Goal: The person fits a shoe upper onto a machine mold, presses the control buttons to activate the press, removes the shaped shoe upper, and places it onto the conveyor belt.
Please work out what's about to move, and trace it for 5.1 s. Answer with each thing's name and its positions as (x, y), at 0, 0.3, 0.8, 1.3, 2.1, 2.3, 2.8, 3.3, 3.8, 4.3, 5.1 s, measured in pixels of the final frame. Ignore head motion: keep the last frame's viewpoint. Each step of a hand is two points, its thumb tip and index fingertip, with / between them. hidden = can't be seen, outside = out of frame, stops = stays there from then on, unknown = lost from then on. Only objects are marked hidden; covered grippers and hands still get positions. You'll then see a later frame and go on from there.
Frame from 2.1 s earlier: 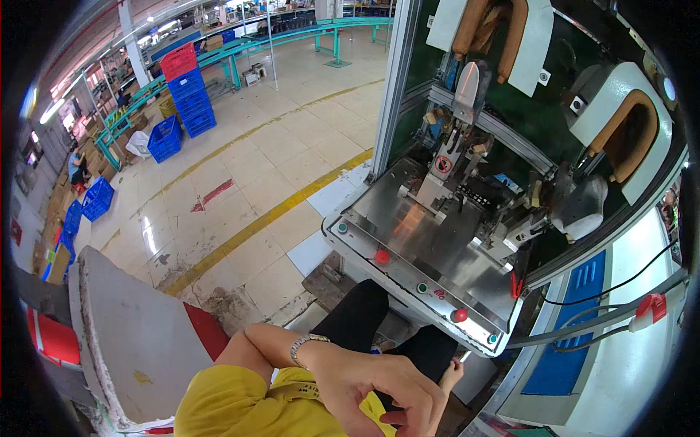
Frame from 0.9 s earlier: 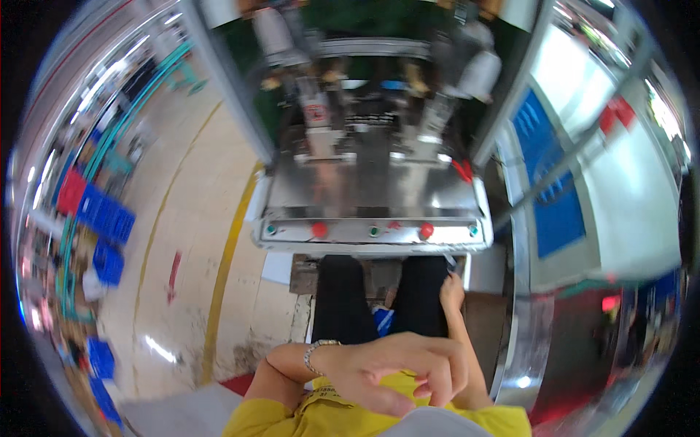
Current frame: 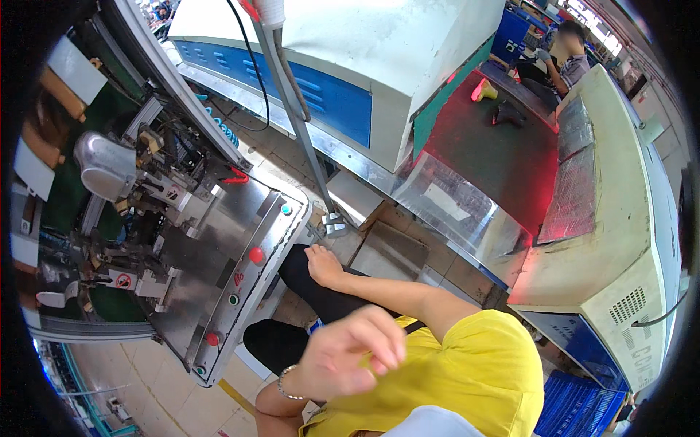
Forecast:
left hand: (378, 376)/(389, 360) (282, 313)/(284, 310) (256, 344)/(251, 344) (274, 353)/(281, 348) (284, 371)/(292, 365) (278, 365)/(286, 359) (268, 351)/(276, 345) (267, 324)/(250, 331) (268, 325)/(255, 323) (267, 326)/(261, 321) (271, 326)/(261, 321)
right hand: (311, 261)/(310, 254) (302, 268)/(297, 257) (297, 270)/(293, 261) (300, 269)/(294, 260) (301, 265)/(295, 258) (301, 266)/(296, 259) (302, 266)/(296, 258) (297, 264)/(298, 253) stops

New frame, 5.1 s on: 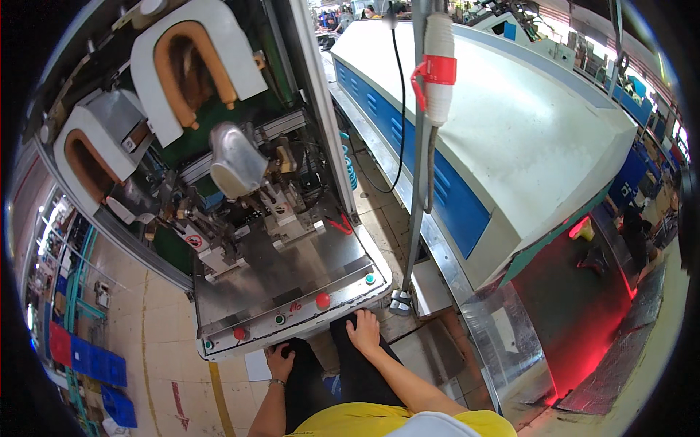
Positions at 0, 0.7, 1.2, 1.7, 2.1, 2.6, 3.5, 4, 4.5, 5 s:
right hand: (351, 322)/(358, 313) (353, 322)/(361, 313) (353, 323)/(361, 314) (351, 323)/(359, 314) (348, 323)/(357, 315) (355, 322)/(364, 312) (360, 312)/(371, 300) (350, 319)/(360, 311) (352, 325)/(357, 310) (353, 326)/(354, 319)

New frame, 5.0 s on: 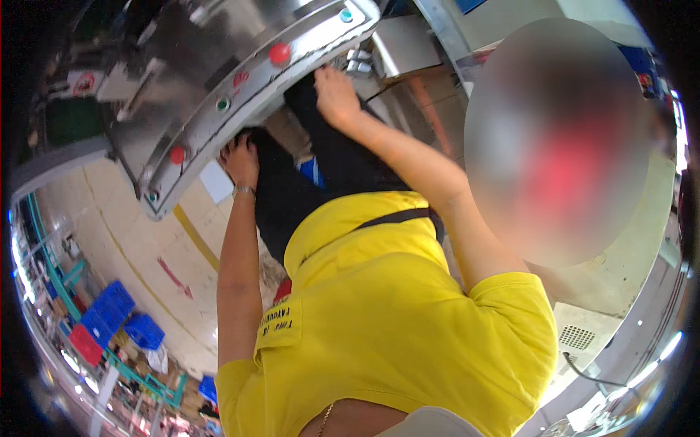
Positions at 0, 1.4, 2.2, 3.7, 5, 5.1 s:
left hand: (251, 145)/(245, 135) (266, 136)/(262, 131) (272, 136)/(268, 132) (280, 136)/(277, 132) stops
right hand: (322, 88)/(321, 79) (311, 91)/(316, 74) (307, 95)/(309, 83) (290, 149)/(283, 139) stops

